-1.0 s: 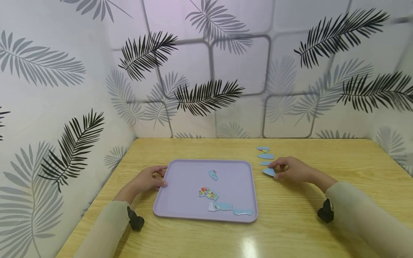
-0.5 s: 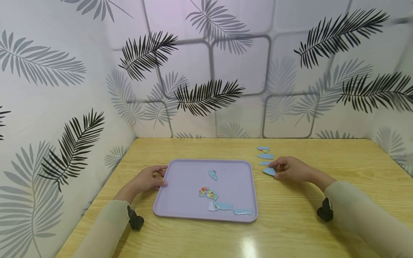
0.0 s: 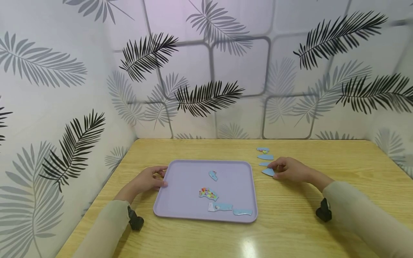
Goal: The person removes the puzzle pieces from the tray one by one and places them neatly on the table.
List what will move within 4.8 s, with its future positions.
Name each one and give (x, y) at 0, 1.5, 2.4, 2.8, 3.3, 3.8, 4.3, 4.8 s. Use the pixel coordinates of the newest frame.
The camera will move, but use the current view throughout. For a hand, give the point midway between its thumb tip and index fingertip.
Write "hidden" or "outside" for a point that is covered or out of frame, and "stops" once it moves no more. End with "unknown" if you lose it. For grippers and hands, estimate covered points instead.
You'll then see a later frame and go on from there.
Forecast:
right hand: (266, 168) (266, 168) (257, 174) (251, 184) (246, 196) (242, 202) (239, 204) (239, 206)

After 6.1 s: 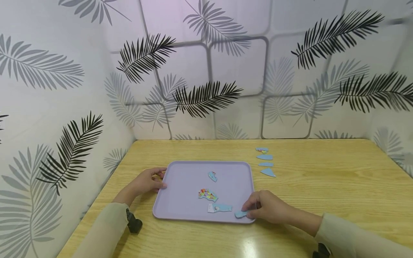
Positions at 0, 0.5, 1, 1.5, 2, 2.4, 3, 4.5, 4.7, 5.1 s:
long narrow light blue puzzle piece: (243, 214) (244, 211) (248, 201) (258, 192) (267, 187) (271, 183) stops
right hand: (243, 207) (244, 204) (247, 195) (257, 188) (265, 183) (268, 179) (268, 178) stops

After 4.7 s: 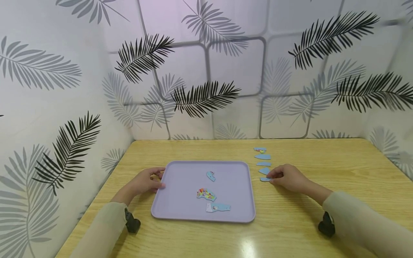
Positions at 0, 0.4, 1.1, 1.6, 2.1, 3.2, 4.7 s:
right hand: (265, 176) (264, 175) (256, 174) (242, 185) (229, 194) (219, 202) (220, 203)

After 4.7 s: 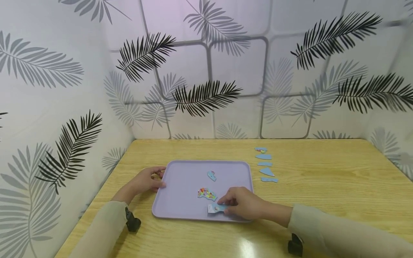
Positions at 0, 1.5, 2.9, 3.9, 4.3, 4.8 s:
blue and white puzzle piece: (219, 208) (255, 188) (273, 188) stops
right hand: (221, 202) (254, 185) (269, 184) (270, 184) (270, 184) (268, 180)

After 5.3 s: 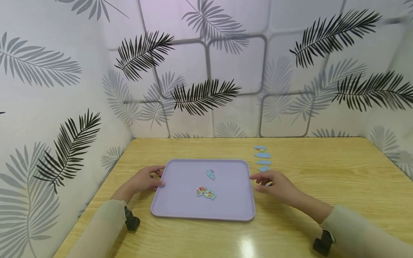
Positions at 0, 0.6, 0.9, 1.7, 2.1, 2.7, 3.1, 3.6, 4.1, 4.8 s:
multicoloured patterned puzzle piece: (206, 193) (206, 193) (206, 193) (206, 192) (206, 193) (205, 194) (205, 195) (208, 195) (216, 195) (233, 190)
right hand: (250, 178) (225, 184) (216, 187) (207, 188) (208, 187) (207, 189) (207, 189) (212, 189) (218, 188) (234, 185)

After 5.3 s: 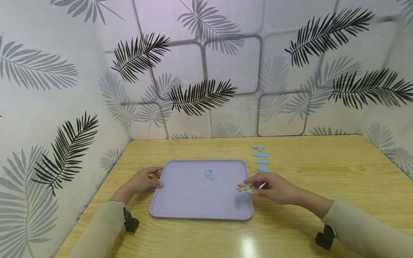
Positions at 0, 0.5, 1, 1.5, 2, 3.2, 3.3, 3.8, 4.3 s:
multicoloured patterned puzzle piece: (247, 188) (262, 191) (271, 197) stops
right hand: (246, 184) (261, 185) (268, 190) (271, 193) (268, 190) (268, 187) (267, 185) (250, 173) (226, 169)

